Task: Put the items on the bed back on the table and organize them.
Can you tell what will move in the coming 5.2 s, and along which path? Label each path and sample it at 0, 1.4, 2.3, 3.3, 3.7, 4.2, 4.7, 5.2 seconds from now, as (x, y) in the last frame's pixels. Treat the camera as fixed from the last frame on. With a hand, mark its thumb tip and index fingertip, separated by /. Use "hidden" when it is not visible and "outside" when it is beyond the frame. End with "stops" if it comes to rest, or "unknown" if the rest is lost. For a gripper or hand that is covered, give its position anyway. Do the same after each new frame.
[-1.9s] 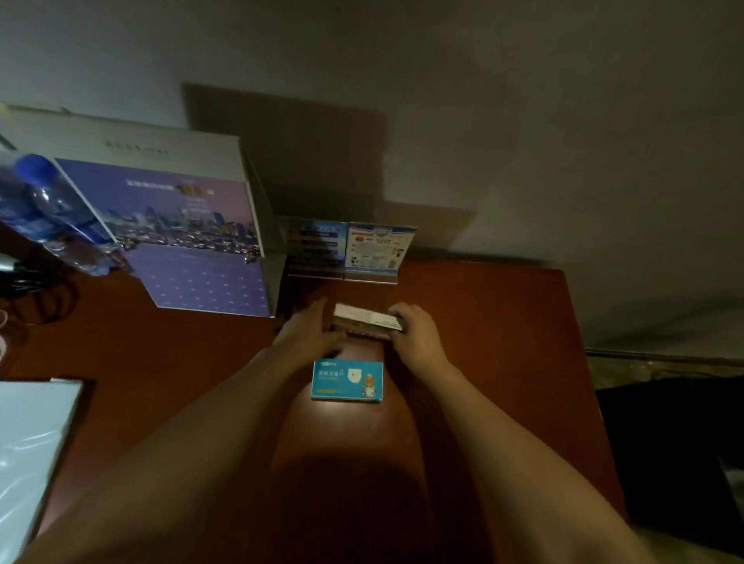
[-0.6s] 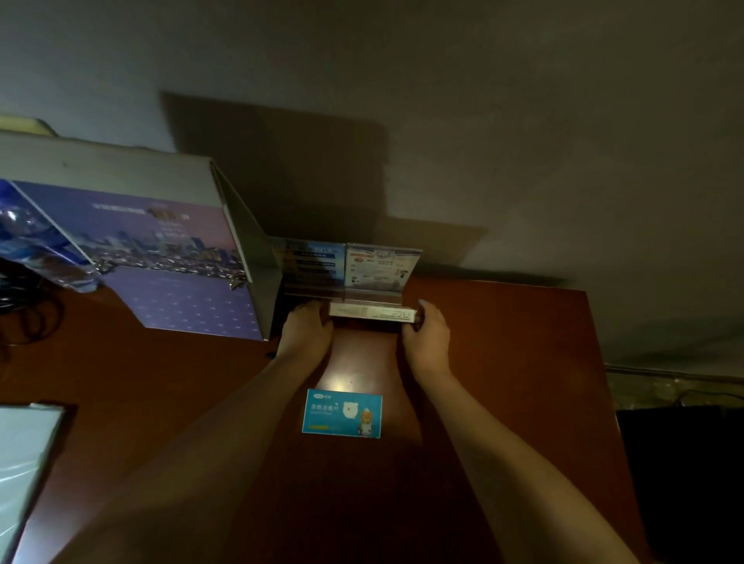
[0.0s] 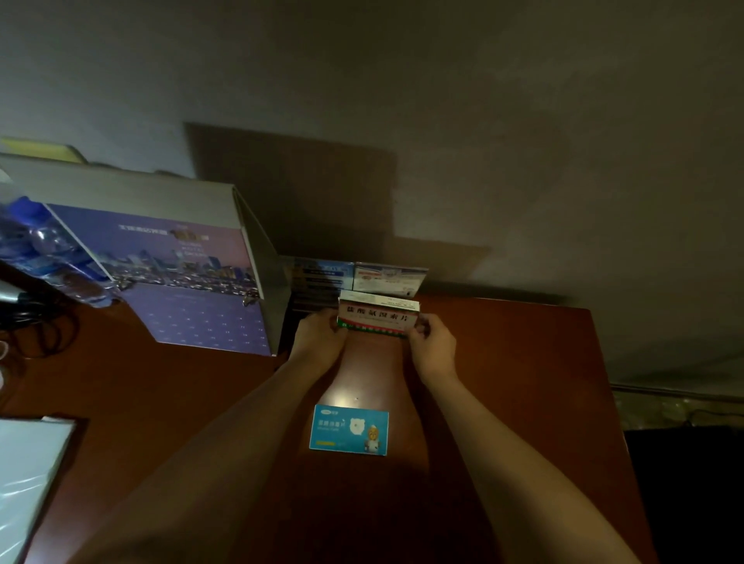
teal and white box: (350, 430) (383, 365) (388, 342) stops
left hand: (342, 321)/(348, 318) (351, 406)/(346, 351) (341, 395)/(343, 373) outside unknown
right hand: (409, 322)/(411, 316) (403, 403)/(415, 363) (427, 392)/(430, 372) outside unknown

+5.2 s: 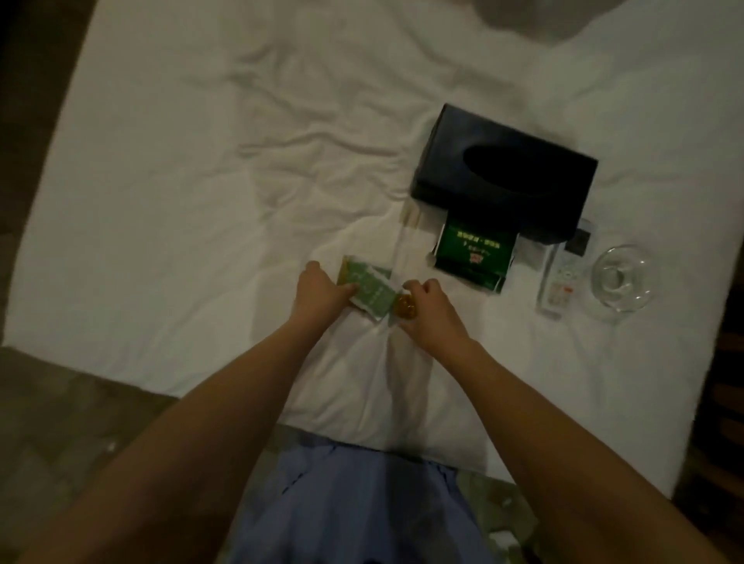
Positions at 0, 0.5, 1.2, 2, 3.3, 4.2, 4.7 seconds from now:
bunch of small light green sachets: (369, 287) (381, 284) outside outside outside outside outside
small jar with gold lid: (405, 305) (417, 306) outside outside outside outside outside
left hand: (357, 285)/(317, 268) (383, 288)/(363, 278) outside outside outside outside outside
right hand: (395, 316)/(404, 284) (408, 314)/(416, 297) outside outside outside outside outside

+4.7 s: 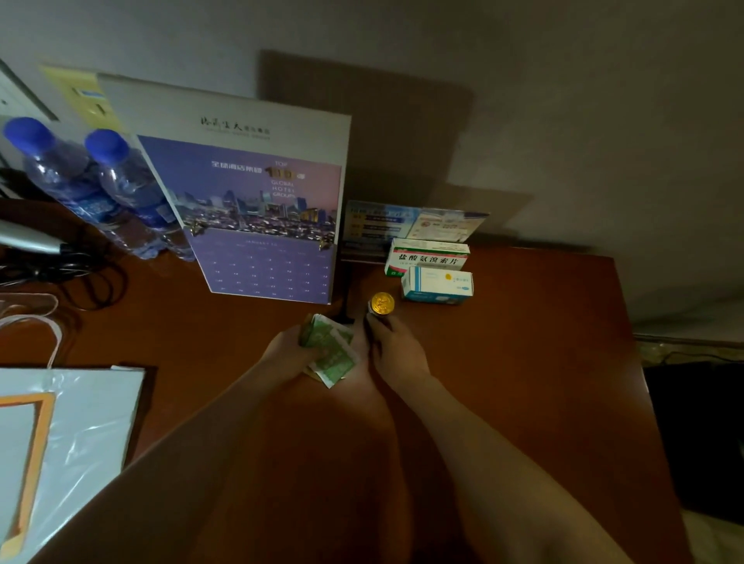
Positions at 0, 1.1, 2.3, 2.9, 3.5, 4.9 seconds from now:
bunch of small light green sachets: (329, 350) (357, 359) (349, 359) (346, 363) (357, 341) (366, 270)
small jar with gold lid: (381, 305) (394, 283) stops
left hand: (323, 349)/(320, 337) (349, 357)/(347, 341) (329, 366)/(316, 340) (325, 363)/(317, 339) (338, 350)/(333, 333) (358, 283)/(352, 300)
right hand: (374, 339)/(367, 308) (360, 387)/(364, 378) (369, 371)/(373, 337) (357, 366)/(353, 350) (360, 355)/(355, 343) (364, 287)/(362, 290)

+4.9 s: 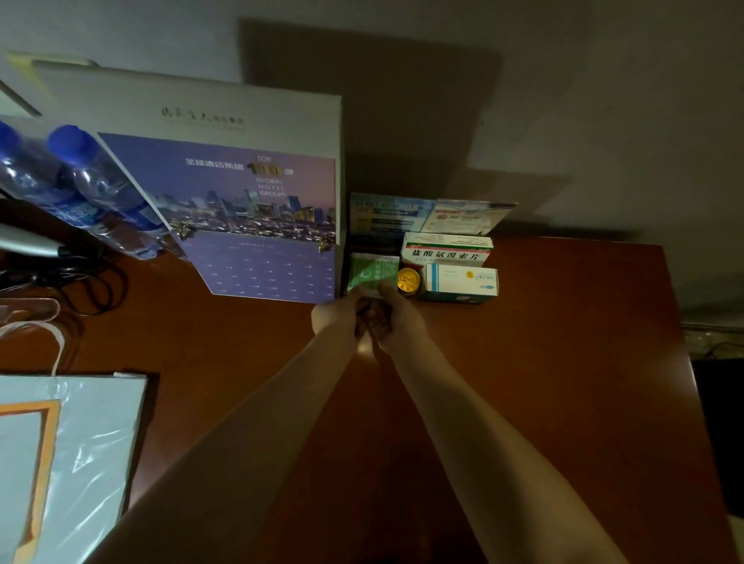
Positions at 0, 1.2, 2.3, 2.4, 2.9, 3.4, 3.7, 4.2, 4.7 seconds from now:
left hand: (367, 283)/(360, 303) (394, 480)/(395, 452) unknown
right hand: (374, 286)/(372, 291) (479, 509)/(472, 505) unknown

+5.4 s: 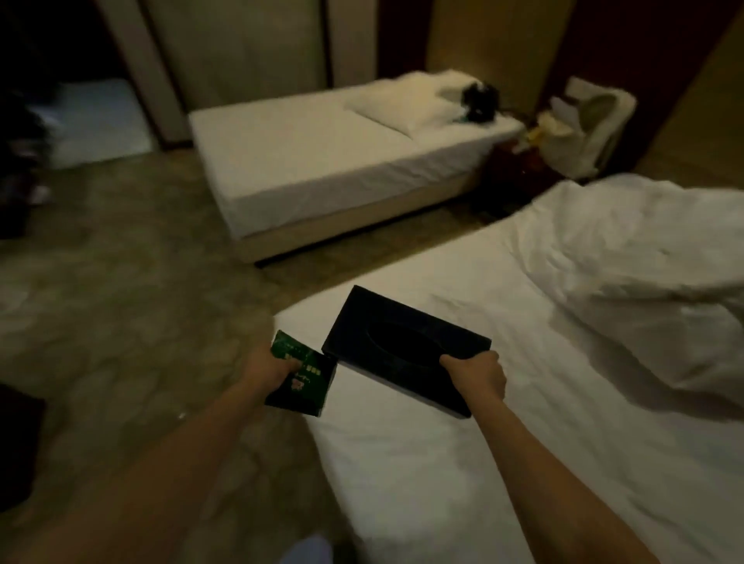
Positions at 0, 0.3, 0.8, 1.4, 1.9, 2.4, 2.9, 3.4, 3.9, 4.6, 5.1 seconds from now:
black tissue box: (406, 349) (148, 393) outside hidden hidden hidden hidden hidden hidden hidden hidden
stack of dark green packets: (301, 374) outside hidden hidden hidden hidden hidden hidden hidden hidden hidden
left hand: (298, 364)/(283, 357) outside unknown
right hand: (440, 356)/(474, 360) (169, 388)/(228, 367) outside unknown

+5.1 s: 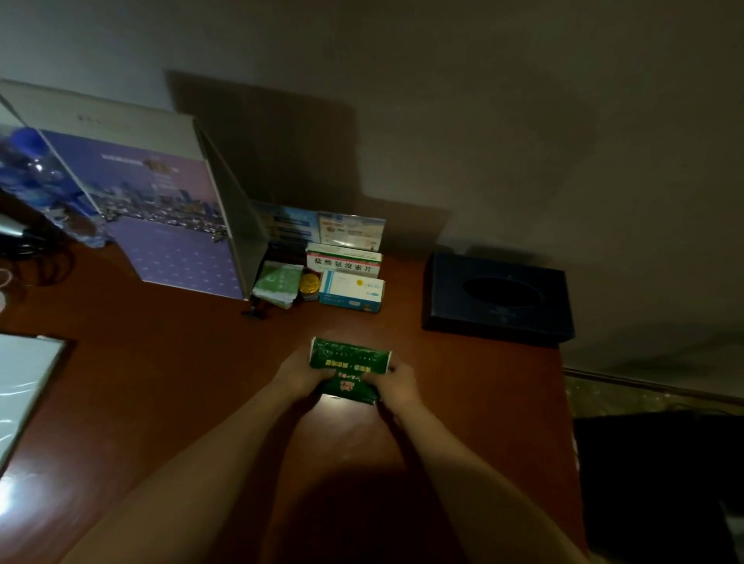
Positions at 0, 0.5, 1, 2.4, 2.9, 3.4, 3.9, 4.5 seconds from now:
stack of dark green packets: (349, 370) (404, 360) (459, 325) (513, 296) (513, 296) hidden hidden hidden
left hand: (333, 373)/(326, 359) (385, 369)/(380, 344) (434, 326)/(427, 322) (536, 414)/(535, 418) outside unknown
right hand: (363, 378)/(367, 368) (427, 380)/(432, 351) (483, 334)/(484, 324) (635, 471)/(636, 454) outside unknown

